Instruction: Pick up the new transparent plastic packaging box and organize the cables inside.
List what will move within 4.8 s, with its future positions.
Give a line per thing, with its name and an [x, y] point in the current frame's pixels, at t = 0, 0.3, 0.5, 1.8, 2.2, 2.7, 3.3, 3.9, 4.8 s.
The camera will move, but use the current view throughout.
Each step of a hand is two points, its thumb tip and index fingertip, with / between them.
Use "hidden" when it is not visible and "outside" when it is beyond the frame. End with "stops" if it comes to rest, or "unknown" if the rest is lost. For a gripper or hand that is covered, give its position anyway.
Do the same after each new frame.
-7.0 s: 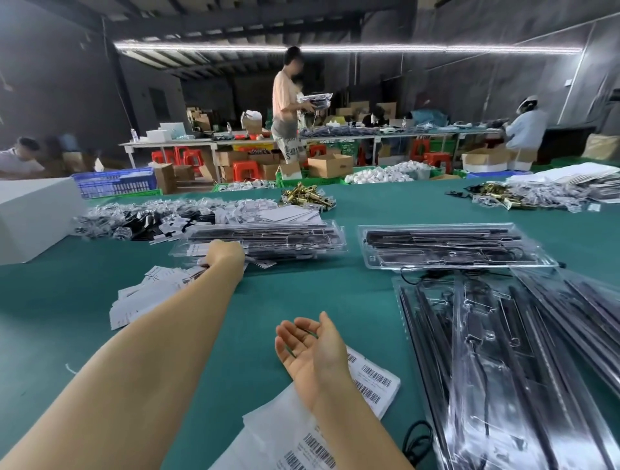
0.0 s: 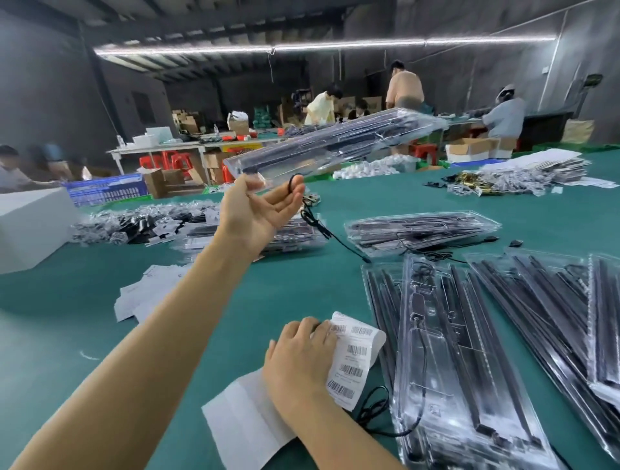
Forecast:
clear plastic package of black rods: [334, 145] [257, 188] [226, 238] [179, 246] [175, 273] [197, 296] [191, 306] [180, 307] [180, 307]
black coiled USB cable: [312, 219] [232, 285] [228, 332] [264, 338] [282, 292] [294, 279] [265, 295] [231, 325] [245, 332]
left hand: [270, 188]/[297, 184] [177, 262]/[202, 249] [186, 322]/[187, 304] [160, 330]/[170, 327] [165, 329]/[176, 324] [197, 340]/[199, 338] [165, 335]/[156, 316] [217, 343]/[222, 313] [235, 332]/[245, 326]
right hand: [283, 338]/[310, 317] [277, 330]/[302, 320] [283, 314]/[287, 320] [283, 350]/[256, 329] [285, 300]/[283, 291] [301, 281]/[296, 275] [285, 287]/[281, 299] [214, 332]/[222, 321] [258, 303]/[253, 319]

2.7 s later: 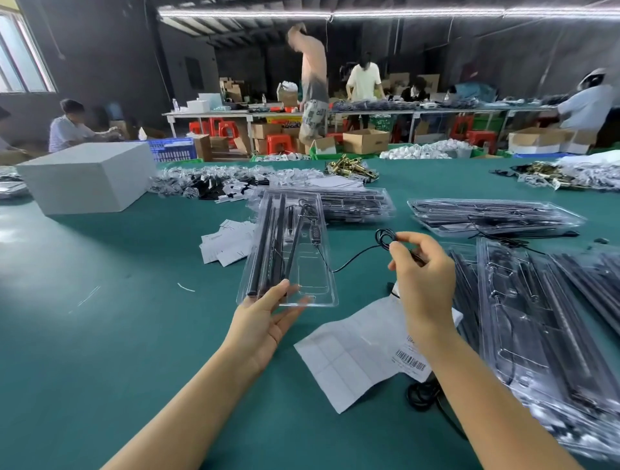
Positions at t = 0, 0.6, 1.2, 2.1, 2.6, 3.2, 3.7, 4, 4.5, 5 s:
clear plastic package of black rods: [289, 247] [281, 255] stops
black coiled USB cable: [389, 240] [359, 252] [331, 273] [338, 283] [347, 286] [315, 284] [314, 283] [315, 283] [309, 284] [319, 271]
left hand: [288, 285]/[288, 284] [260, 277]/[251, 260] [317, 288]/[319, 263] [329, 281]/[336, 278] [342, 285]/[358, 278] [321, 270]/[327, 258] [314, 267]/[319, 255] [318, 267]/[322, 254] [306, 266]/[317, 265] [313, 263]/[324, 261]
right hand: [396, 244]/[392, 237] [380, 247]/[376, 257] [320, 276]/[324, 269] [353, 259]/[347, 272] [358, 258]/[350, 269] [353, 261]/[347, 262] [334, 281]/[327, 258] [327, 285]/[322, 254] [315, 297]/[316, 255] [319, 286]/[323, 256]

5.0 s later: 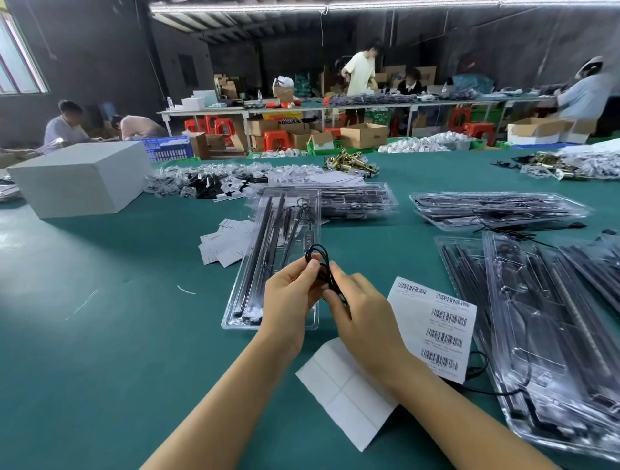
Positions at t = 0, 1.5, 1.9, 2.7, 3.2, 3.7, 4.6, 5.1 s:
black coiled USB cable: [324, 270] [321, 261] [311, 266] [331, 271] [333, 281] [333, 281] [342, 283] [341, 282]
left hand: [318, 263]/[329, 260] [321, 264]/[321, 264] [309, 259]/[308, 261] [326, 268]/[332, 264] [330, 276]/[332, 276] [329, 277]/[330, 278] [335, 285]/[343, 281] [342, 283]/[336, 275]
right hand: [325, 286]/[327, 255] [330, 291]/[342, 293] [326, 292]/[333, 294] [342, 288]/[340, 275] [339, 285]/[340, 271] [343, 279]/[352, 271] [352, 282]/[343, 261] [348, 287]/[338, 283]

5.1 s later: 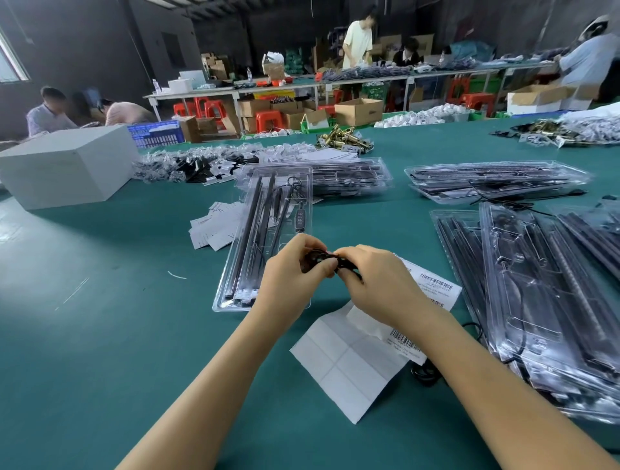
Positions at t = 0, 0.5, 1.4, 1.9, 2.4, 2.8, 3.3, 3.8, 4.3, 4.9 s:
clear plastic package of black rods: [268, 235] [268, 235] [268, 235] [268, 235] [276, 244] [281, 243] [283, 245] [290, 243] [308, 235] [306, 235]
black coiled USB cable: [331, 260] [349, 254] [331, 259] [335, 260] [340, 259] [341, 261] [340, 261] [340, 261] [352, 256] [353, 257]
left hand: [333, 260]/[326, 252] [319, 258]/[325, 258] [321, 255]/[319, 251] [324, 261]/[327, 264] [347, 284]/[304, 277] [333, 288]/[307, 285] [327, 285]/[308, 280] [330, 289]/[293, 293] [340, 321]/[321, 285] [335, 314]/[325, 287]
right hand: [339, 264]/[329, 261] [351, 262]/[343, 269] [332, 269]/[321, 264] [327, 267]/[323, 270] [335, 262]/[331, 264] [335, 263]/[333, 264] [334, 263]/[332, 267] [335, 263]/[335, 266] [348, 258]/[345, 262] [348, 258]/[346, 260]

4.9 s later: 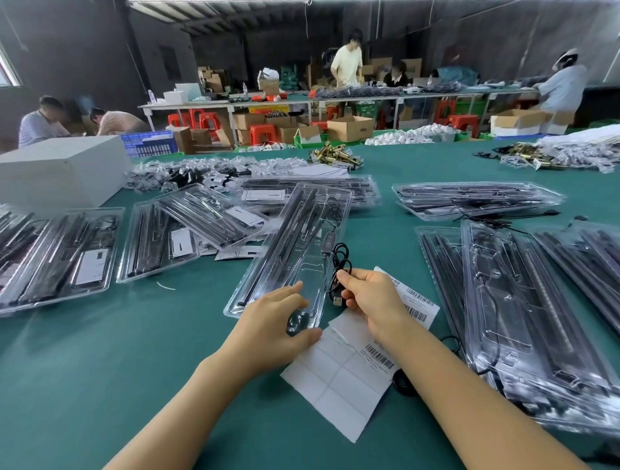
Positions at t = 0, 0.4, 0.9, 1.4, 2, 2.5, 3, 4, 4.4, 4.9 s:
left hand: [322, 326]/[312, 299] [316, 333]/[303, 318] [283, 342]/[298, 335] [291, 309]/[295, 308] [291, 313]/[316, 304] [302, 335]/[306, 326] [301, 329]/[305, 321] [298, 323]/[296, 323] [295, 297]/[297, 301] [291, 290]/[297, 296]

